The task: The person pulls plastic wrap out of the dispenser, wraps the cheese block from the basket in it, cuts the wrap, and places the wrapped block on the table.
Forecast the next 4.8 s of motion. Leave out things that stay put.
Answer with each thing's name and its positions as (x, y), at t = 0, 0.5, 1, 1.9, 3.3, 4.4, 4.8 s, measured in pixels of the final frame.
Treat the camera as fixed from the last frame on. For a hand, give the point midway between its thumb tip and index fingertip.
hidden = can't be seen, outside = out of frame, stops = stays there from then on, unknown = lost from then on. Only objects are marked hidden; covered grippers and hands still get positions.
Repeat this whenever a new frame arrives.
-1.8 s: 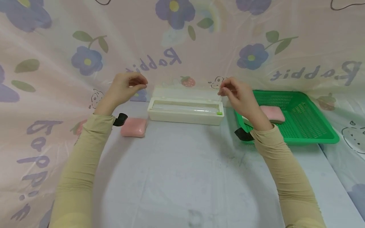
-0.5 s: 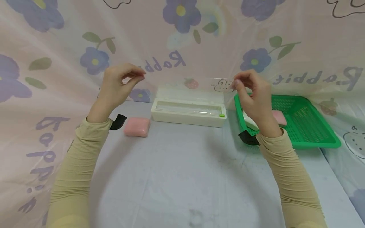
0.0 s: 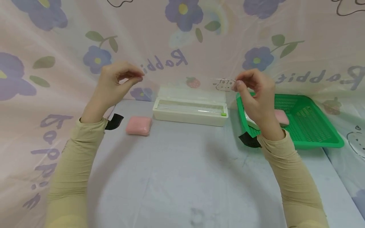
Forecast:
clear plastic wrap sheet: (190, 94) (186, 123) (184, 143) (185, 152) stops
left hand: (142, 78) (136, 130) (141, 163) (152, 175) (149, 174) stops
right hand: (240, 80) (232, 132) (221, 171) (215, 190) (221, 192) (270, 111) (267, 113)

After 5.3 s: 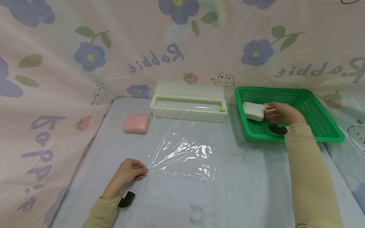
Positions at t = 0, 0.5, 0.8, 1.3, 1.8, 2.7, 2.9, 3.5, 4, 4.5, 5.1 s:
white cheese block with a browned face: (254, 111) (255, 109) (256, 109) (258, 99) (229, 106) (183, 147) stops
right hand: (268, 106) (266, 107) (267, 107) (275, 97) (246, 107) (197, 146) (196, 148) (194, 151) (195, 151) (207, 163) (217, 184)

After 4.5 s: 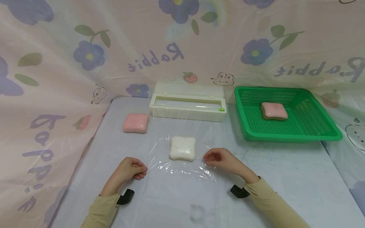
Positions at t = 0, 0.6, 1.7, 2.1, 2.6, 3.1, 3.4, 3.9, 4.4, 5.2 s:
white cheese block with a browned face: (182, 148) (182, 148) (182, 148) (182, 148) (182, 148) (182, 148) (182, 148) (183, 147) (182, 145) (185, 129)
clear plastic wrap sheet: (183, 148) (184, 149) (184, 141) (184, 141) (185, 141) (185, 141) (185, 140) (185, 138) (185, 137) (185, 126)
left hand: (147, 171) (148, 169) (146, 148) (148, 147) (145, 143) (155, 145) (172, 150) (175, 156) (175, 154) (177, 124)
right hand: (207, 162) (217, 183) (218, 156) (215, 154) (215, 156) (211, 150) (199, 153) (192, 158) (191, 151) (196, 125)

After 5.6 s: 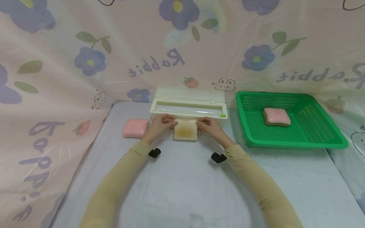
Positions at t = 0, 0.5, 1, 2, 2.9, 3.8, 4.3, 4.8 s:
left hand: (177, 121) (169, 124) (160, 121) (156, 118) (219, 111) (226, 113) stops
right hand: (198, 123) (206, 126) (215, 127) (217, 127) (224, 116) stops

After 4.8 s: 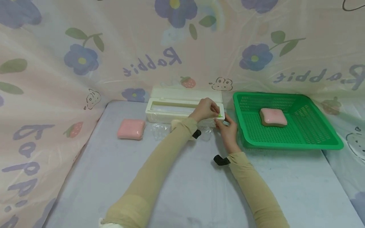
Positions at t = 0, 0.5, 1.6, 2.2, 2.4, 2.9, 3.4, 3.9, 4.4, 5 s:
white cheese block with a browned face: (181, 128) (181, 128) (181, 128) (181, 128) (181, 128) (181, 128) (183, 130) (185, 133) (186, 146) (183, 155)
clear plastic wrap sheet: (177, 130) (177, 130) (177, 130) (177, 130) (177, 130) (177, 130) (183, 132) (185, 134) (186, 147) (185, 156)
small green slide cutter: (220, 115) (218, 115) (156, 111) (150, 111) stops
left hand: (221, 114) (217, 113) (158, 110) (149, 109) (149, 108) (157, 122) (165, 125) (164, 130) (164, 139) (154, 142)
right hand: (221, 115) (221, 115) (221, 115) (221, 115) (222, 117) (219, 125) (206, 127) (208, 130) (213, 147) (214, 155)

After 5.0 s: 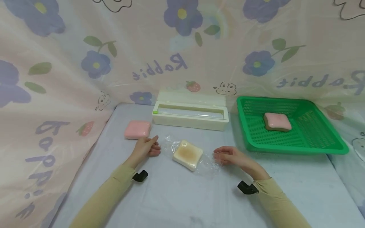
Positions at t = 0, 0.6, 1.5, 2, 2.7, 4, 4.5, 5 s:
clear plastic wrap sheet: (189, 156) (190, 155) (189, 156) (189, 154) (189, 152) (190, 148) stops
left hand: (160, 142) (175, 155) (181, 149) stops
right hand: (217, 156) (206, 148) (199, 169) (186, 177) (185, 176) (189, 152) (192, 151) (194, 167)

